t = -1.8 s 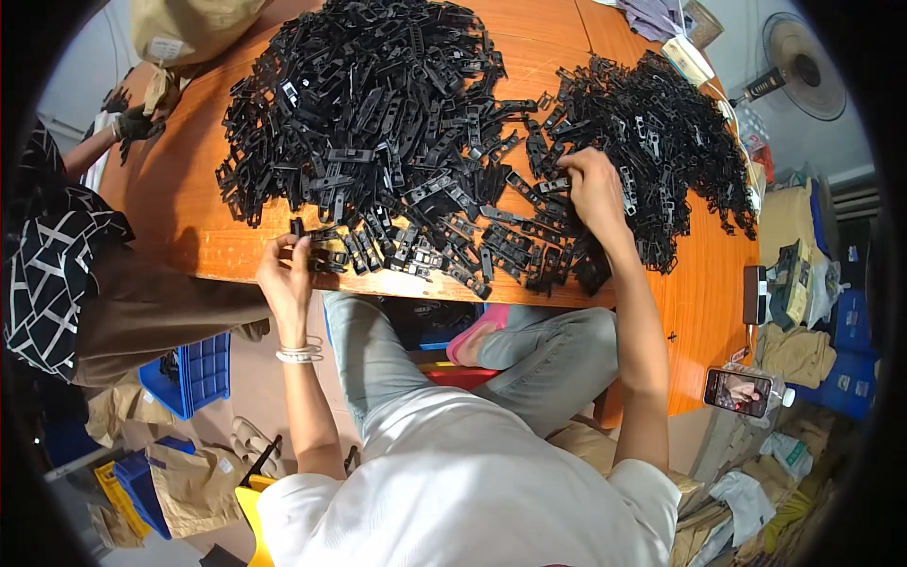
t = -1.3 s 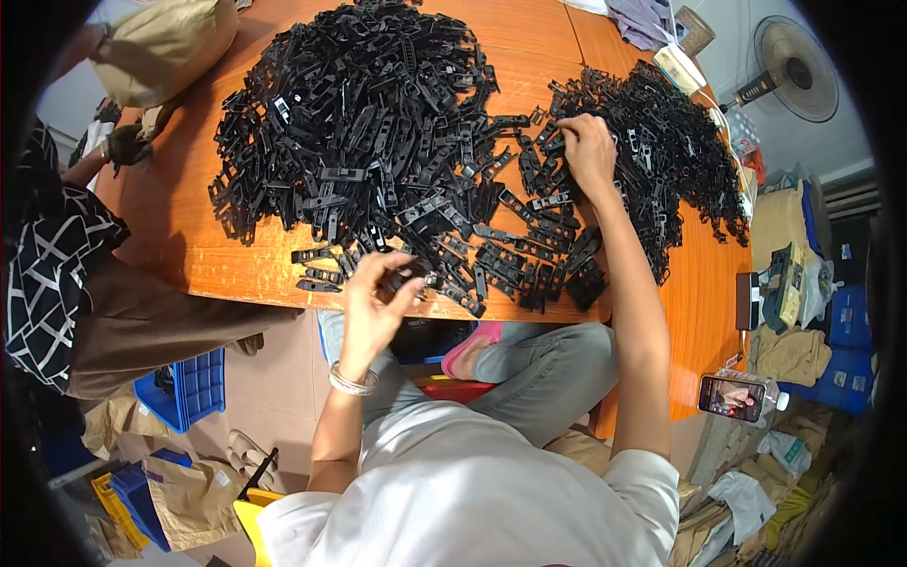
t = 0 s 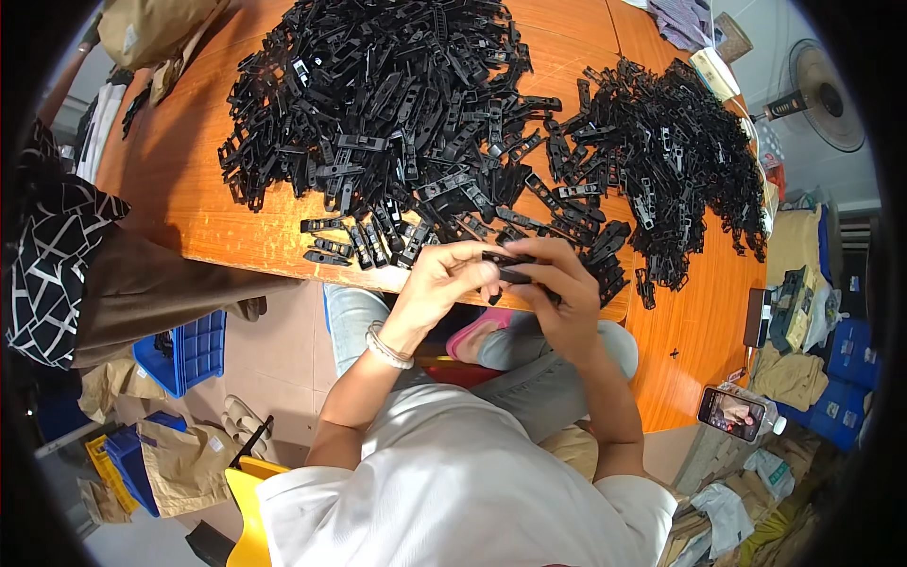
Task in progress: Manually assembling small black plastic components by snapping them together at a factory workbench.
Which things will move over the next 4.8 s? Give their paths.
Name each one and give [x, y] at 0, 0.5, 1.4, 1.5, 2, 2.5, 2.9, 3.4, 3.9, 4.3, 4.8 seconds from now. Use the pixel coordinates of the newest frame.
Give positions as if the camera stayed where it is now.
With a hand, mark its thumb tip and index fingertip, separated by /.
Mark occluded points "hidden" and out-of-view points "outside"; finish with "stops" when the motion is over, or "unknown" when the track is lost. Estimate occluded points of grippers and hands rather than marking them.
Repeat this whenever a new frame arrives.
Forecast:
black plastic buckle frame: [507, 266] [535, 232] [531, 241] [522, 244] [538, 243] [552, 236] [556, 233] [541, 235] [524, 247] [524, 257] [485, 294]
black plastic cover plate: hidden hidden hidden [508, 238] [531, 237] [547, 228] [553, 226] [542, 230] [524, 243] [522, 255] [486, 295]
black plastic cover plate: hidden hidden hidden hidden hidden hidden [531, 72] [557, 203] [527, 208] [524, 237] [482, 289]
left hand: [495, 272]/[506, 255] [426, 196]/[424, 186] [514, 228]/[518, 244] [531, 248]/[527, 250] [543, 231]/[538, 257] [496, 74]/[496, 70] [530, 87]/[512, 77] [551, 207]/[546, 206] [504, 203]/[515, 203] [512, 271]/[514, 229] [480, 311]/[490, 277]
right hand: [517, 285]/[515, 269] [559, 252]/[552, 244] [547, 251]/[541, 251] [543, 257]/[540, 257] [556, 250]/[555, 235] [576, 246]/[569, 235] [579, 246]/[574, 228] [567, 244]/[570, 224] [548, 257]/[551, 236] [553, 253]/[558, 222] [522, 291]/[508, 272]

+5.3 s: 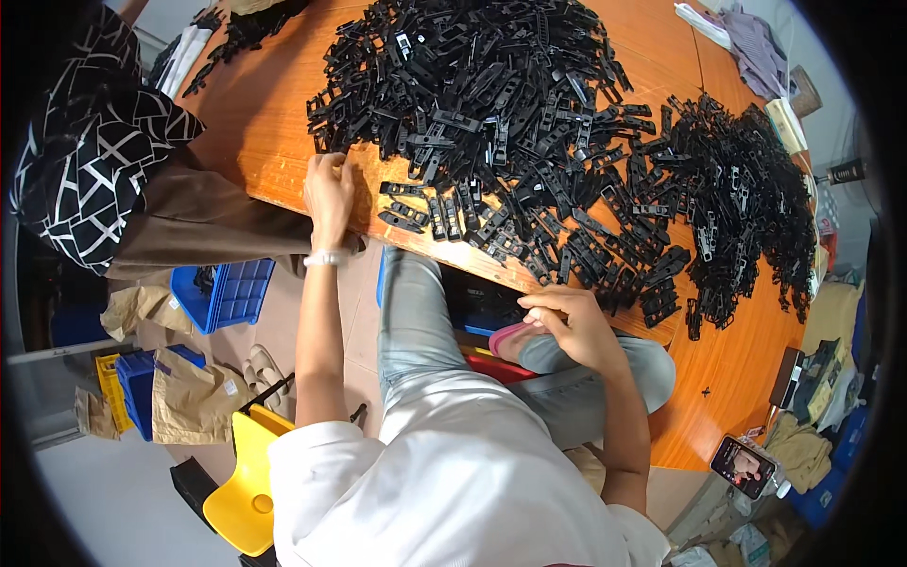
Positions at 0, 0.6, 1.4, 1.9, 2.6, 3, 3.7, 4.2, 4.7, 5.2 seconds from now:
black plastic buckle frame: [335, 150] [324, 155] [456, 169] [550, 231] [567, 256] [604, 289] [592, 270] [663, 261] [661, 259] [646, 261]
left hand: [345, 162]/[340, 161] [334, 158]/[324, 159] [460, 180]/[454, 153] [544, 245]/[547, 217] [560, 272]/[567, 242] [586, 305]/[602, 271] [582, 288]/[599, 257] [576, 196]/[581, 193] [603, 200]/[604, 192] [631, 227]/[614, 259]
right hand: [539, 310]/[526, 301] [554, 298]/[549, 287] [688, 342]/[702, 339] [696, 334]/[702, 333] [722, 340]/[735, 338] [624, 302]/[632, 280] [599, 298]/[603, 278] [673, 277]/[670, 273] [680, 281]/[675, 269] [658, 273]/[653, 270]

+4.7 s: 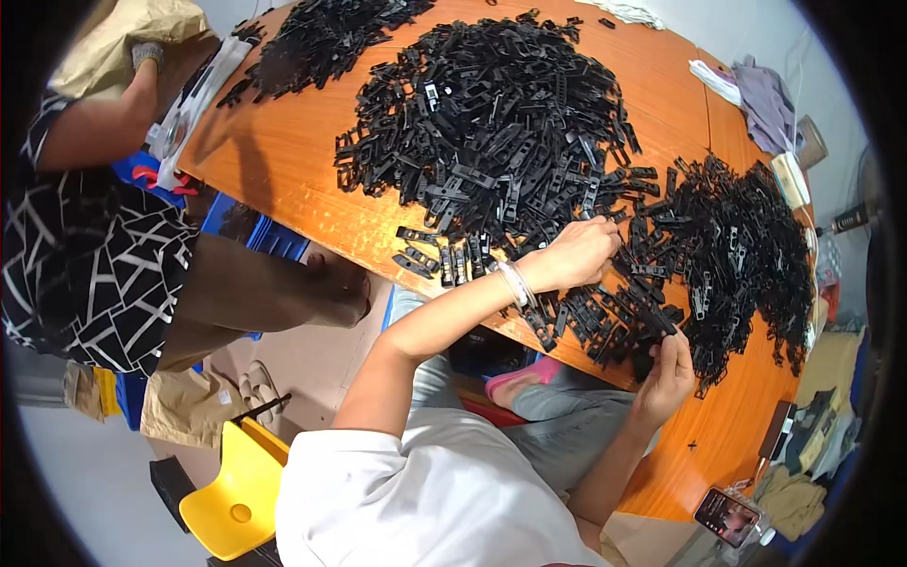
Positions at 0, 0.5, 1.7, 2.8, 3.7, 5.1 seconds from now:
black plastic buckle frame: [653, 318] [638, 319] [643, 321] [626, 323] [613, 319] [568, 343]
black plastic cover plate: hidden [632, 309] [642, 315] [625, 318] [612, 315] [568, 344]
black plastic cover plate: hidden hidden hidden hidden [621, 267] [569, 337]
left hand: [604, 259]/[605, 252] [625, 288]/[607, 317] [667, 229]/[650, 234] [597, 120]/[597, 117] [620, 275]/[622, 252] [558, 357]/[572, 332]
right hand: [670, 339]/[666, 328] [650, 331]/[646, 328] [655, 338]/[652, 329] [645, 337]/[637, 328] [630, 340]/[629, 326] [586, 351]/[592, 326]

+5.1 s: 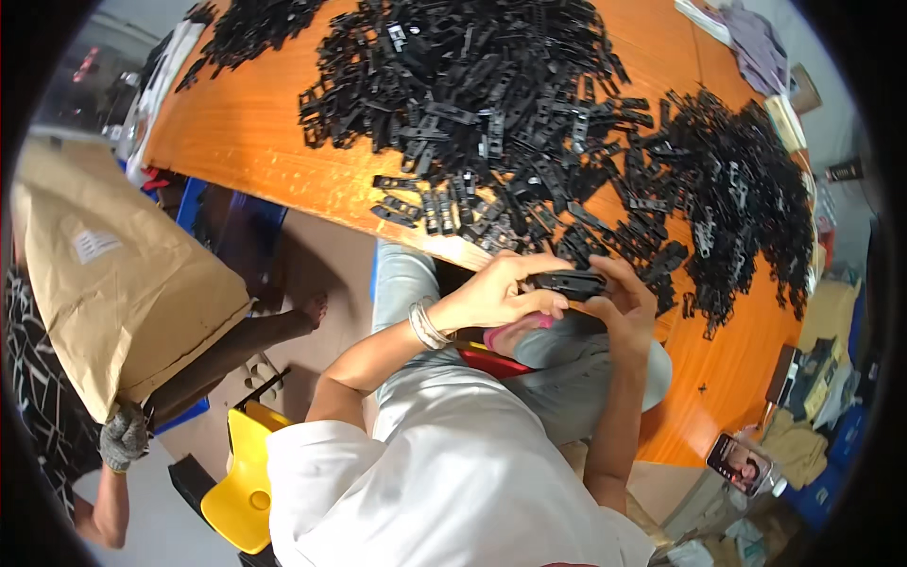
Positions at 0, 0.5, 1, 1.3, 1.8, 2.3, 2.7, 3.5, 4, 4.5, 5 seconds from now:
large pile of black plastic parts: [465, 82] [465, 82] [465, 82] [462, 64] [483, 85] [483, 90] [487, 86] [498, 103] [487, 93] [488, 115] [488, 115]
left hand: [558, 302]/[570, 272] [338, 156]/[338, 155] [338, 129]/[335, 113] [315, 89]/[307, 81] [380, 75]/[371, 66] [403, 83]/[392, 75] [329, 51]/[311, 43] [405, 31]/[402, 29] [356, 51]/[371, 55] [317, 122]/[319, 116] [319, 162]/[314, 158]
right hand: [587, 292]/[591, 265] [528, 313]/[518, 298] [522, 317]/[514, 307] [508, 314]/[500, 303] [422, 250]/[403, 228] [442, 238]/[430, 214] [399, 261]/[383, 235] [404, 239]/[397, 216] [411, 238]/[404, 218] [422, 227]/[417, 213] [422, 241]/[418, 226]

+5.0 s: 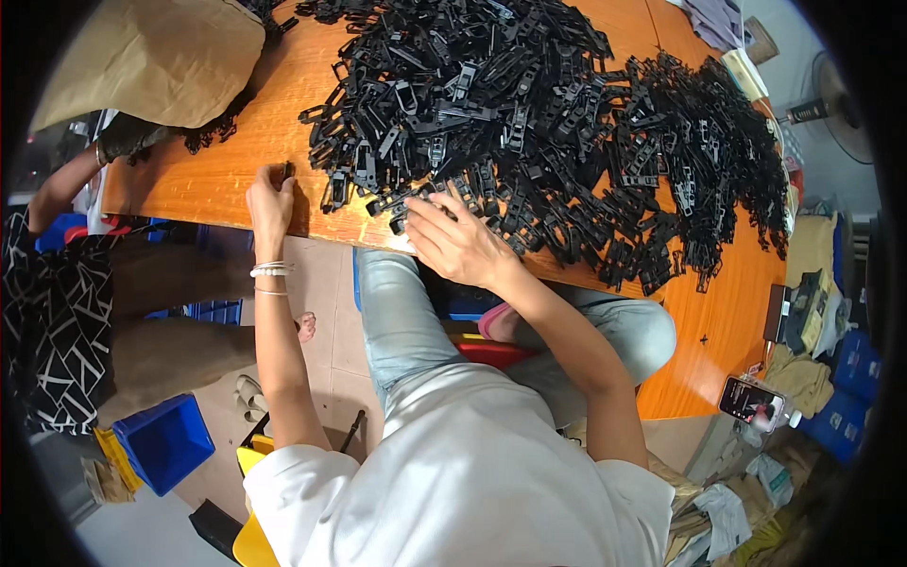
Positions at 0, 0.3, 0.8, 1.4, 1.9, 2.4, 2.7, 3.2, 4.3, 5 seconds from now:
black plastic buckle frame: [286, 173] [286, 173] [282, 178] [505, 286] [589, 300] [604, 320] [595, 314] [685, 298] [676, 343] [684, 314]
left hand: [290, 173]/[284, 169] [288, 173]/[280, 170] [284, 180]/[278, 176] [505, 295]/[501, 265] [568, 311]/[576, 280] [585, 292]/[606, 306] [580, 286]/[600, 293] [457, 334]/[456, 329] [543, 286]/[542, 281] [502, 296]/[501, 291]
right hand: [418, 240]/[413, 226] [430, 239]/[425, 221] [571, 199]/[564, 180] [735, 293]/[733, 282] [687, 280]/[689, 278] [631, 316]/[625, 310] [609, 322]/[602, 312] [686, 317]/[689, 307] [679, 354]/[679, 350] [671, 334]/[678, 332]

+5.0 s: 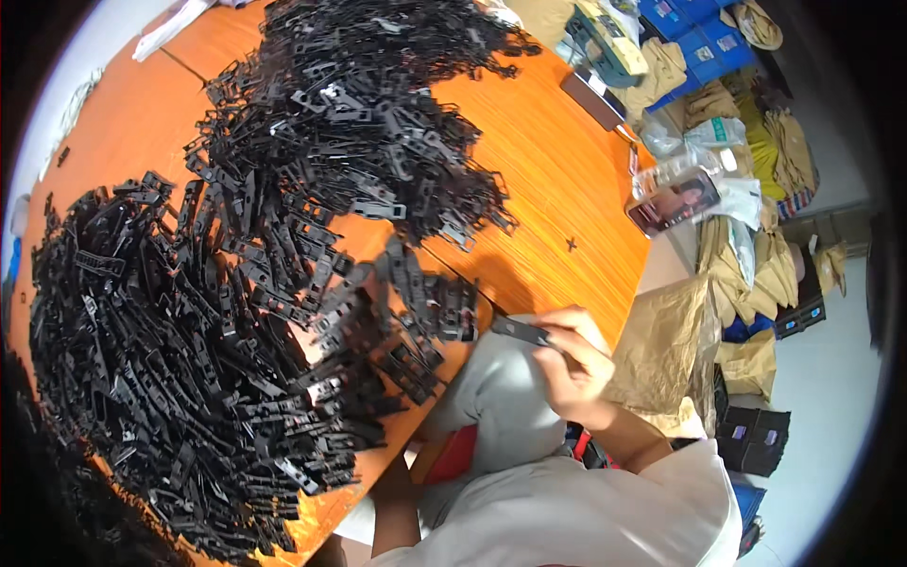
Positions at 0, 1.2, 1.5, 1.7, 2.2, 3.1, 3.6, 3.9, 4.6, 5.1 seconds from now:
black plastic buckle frame: [522, 332] [395, 445] [379, 435] [373, 437] [386, 464] [336, 439] [337, 438] [333, 425] [332, 420] [354, 462]
black plastic cover plate: hidden [387, 448] [374, 435] [368, 437] [380, 464] [332, 439] [333, 438] [329, 424] [331, 421] [356, 463]
black plastic cover plate: hidden hidden hidden hidden hidden hidden hidden [159, 228] [306, 418] [342, 461]
left hand: [401, 383]/[396, 381] [393, 471]/[376, 439] [349, 465]/[336, 424] [344, 463]/[346, 422] [407, 472]/[406, 456] [196, 301]/[187, 295] [178, 269]/[176, 264] [169, 237]/[161, 244] [341, 444]/[304, 410] [372, 485]/[344, 456]
right hand: [535, 346]/[539, 335] [425, 433]/[417, 431] [403, 421]/[402, 419] [398, 423]/[397, 423] [416, 459]/[391, 441] [360, 428]/[343, 417] [359, 421]/[342, 414] [359, 413]/[342, 404] [367, 403]/[347, 382] [373, 439]/[342, 430]

